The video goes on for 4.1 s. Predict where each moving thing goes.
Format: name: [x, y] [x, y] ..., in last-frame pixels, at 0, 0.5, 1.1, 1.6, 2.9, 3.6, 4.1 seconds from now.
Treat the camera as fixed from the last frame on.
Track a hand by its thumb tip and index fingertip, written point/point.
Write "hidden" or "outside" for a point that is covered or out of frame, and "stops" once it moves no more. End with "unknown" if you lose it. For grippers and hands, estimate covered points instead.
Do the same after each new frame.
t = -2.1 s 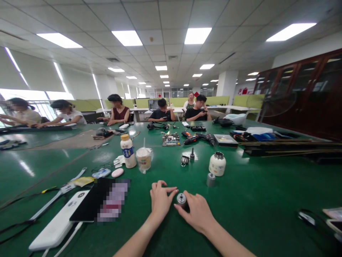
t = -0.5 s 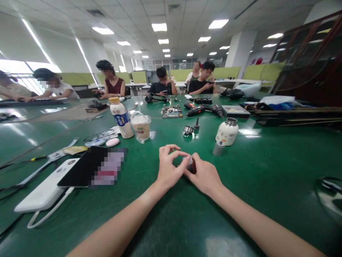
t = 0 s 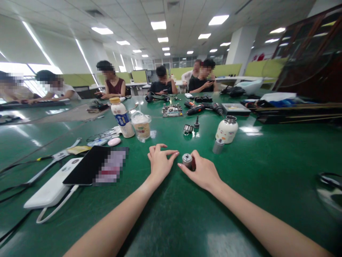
left hand: [177, 152]/[177, 151] [186, 154]/[187, 153] [187, 156]/[189, 156] [188, 156]/[191, 155] [187, 156]/[190, 154] [179, 154]/[179, 153] [185, 154]/[187, 153]

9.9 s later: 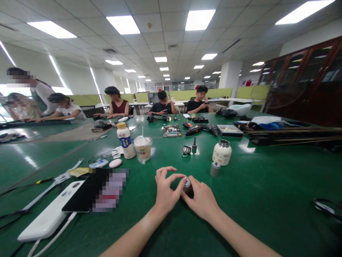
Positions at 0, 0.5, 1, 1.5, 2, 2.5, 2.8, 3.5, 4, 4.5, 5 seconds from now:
left hand: [183, 178]/[185, 177] [183, 180]/[188, 176] [186, 181]/[189, 174] [187, 182]/[190, 179] [175, 173]/[177, 171] [178, 174]/[179, 173] [183, 180]/[185, 179] [183, 180]/[187, 175] [175, 174]/[177, 172] [177, 174]/[178, 173] [183, 179]/[187, 178]

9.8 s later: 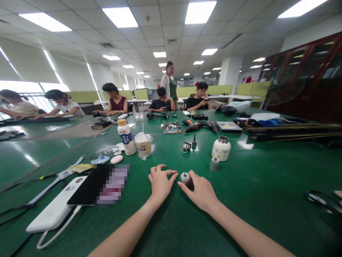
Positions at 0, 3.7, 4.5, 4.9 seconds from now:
right hand: [181, 182]/[188, 183] [182, 182]/[184, 175] [181, 185]/[181, 177] [180, 186]/[182, 178]

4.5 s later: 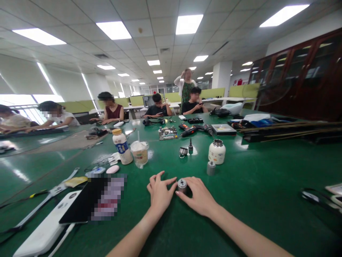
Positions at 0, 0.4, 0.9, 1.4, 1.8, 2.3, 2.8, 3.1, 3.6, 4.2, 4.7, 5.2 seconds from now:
left hand: [174, 183]/[176, 179] [174, 177]/[175, 176] [180, 181]/[184, 179] [180, 182]/[184, 180] [179, 178]/[180, 178] [173, 179]/[175, 178] [179, 180]/[182, 179] [180, 181]/[183, 179] [181, 181]/[182, 180] [180, 181]/[184, 180] [175, 176]/[176, 175] [173, 178]/[174, 177]

